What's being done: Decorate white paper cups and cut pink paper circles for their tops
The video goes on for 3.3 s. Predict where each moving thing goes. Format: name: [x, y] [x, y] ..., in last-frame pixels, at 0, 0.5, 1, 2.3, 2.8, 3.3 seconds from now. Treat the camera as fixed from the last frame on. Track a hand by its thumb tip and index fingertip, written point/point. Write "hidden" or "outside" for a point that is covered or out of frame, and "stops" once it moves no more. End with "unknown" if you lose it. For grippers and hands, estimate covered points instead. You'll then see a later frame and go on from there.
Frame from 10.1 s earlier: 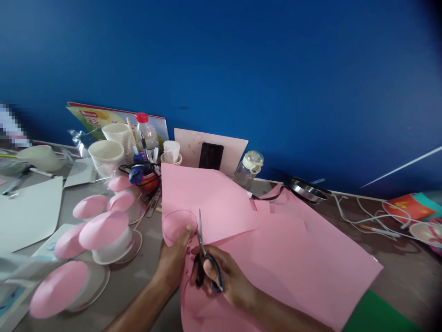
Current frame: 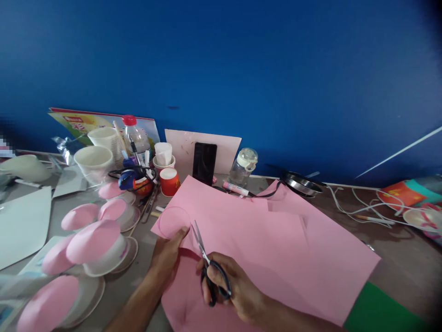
black-handled scissors: [207, 261] [206, 263] [205, 259] [203, 253] stops
right hand: [207, 264]/[198, 270] [206, 266]/[201, 274] [204, 258]/[198, 269] [200, 259]/[193, 259] [196, 262]/[195, 261] [195, 263]/[192, 259]

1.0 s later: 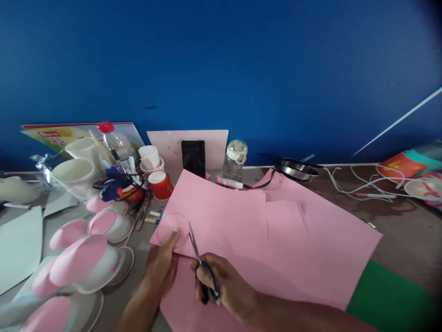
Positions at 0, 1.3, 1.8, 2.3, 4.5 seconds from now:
black-handled scissors: [199, 262] [197, 255] [198, 256] [197, 256] [196, 252]
pink paper sheet with traced circle: [215, 221] [215, 220] [216, 221] [215, 220] [205, 220]
left hand: [186, 229]/[178, 241] [186, 230]/[188, 238] [185, 230]/[185, 239] stops
right hand: [196, 263]/[194, 272] [192, 264]/[189, 262] [188, 268]/[190, 264] [187, 268]/[188, 262] [183, 272]/[195, 262]

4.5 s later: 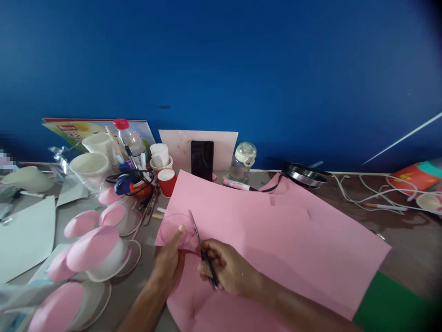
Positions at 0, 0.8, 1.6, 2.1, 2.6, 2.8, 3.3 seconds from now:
left hand: [197, 227]/[191, 235] [190, 222]/[188, 235] stops
right hand: [191, 267]/[202, 259] [188, 277]/[193, 264] stops

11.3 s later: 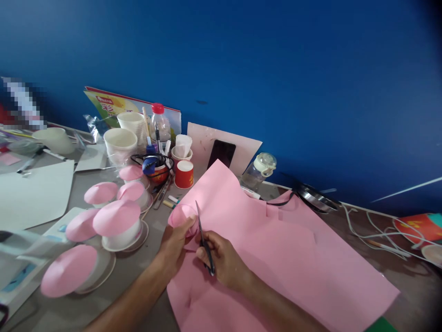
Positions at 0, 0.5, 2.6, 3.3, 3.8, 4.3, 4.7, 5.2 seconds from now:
black-handled scissors: [203, 240] [204, 240] [208, 238] [208, 236] [211, 236] stops
left hand: [197, 216]/[192, 226] [197, 219]/[193, 226] [201, 220]/[195, 229] [203, 222]/[197, 230] [205, 224]/[194, 233] [206, 225]/[196, 235] [206, 227]/[197, 234] [207, 229]/[200, 233]
right hand: [192, 254]/[197, 248] [192, 255]/[198, 249] [197, 253]/[202, 247] [199, 249]/[203, 247] [202, 252]/[207, 246] stops

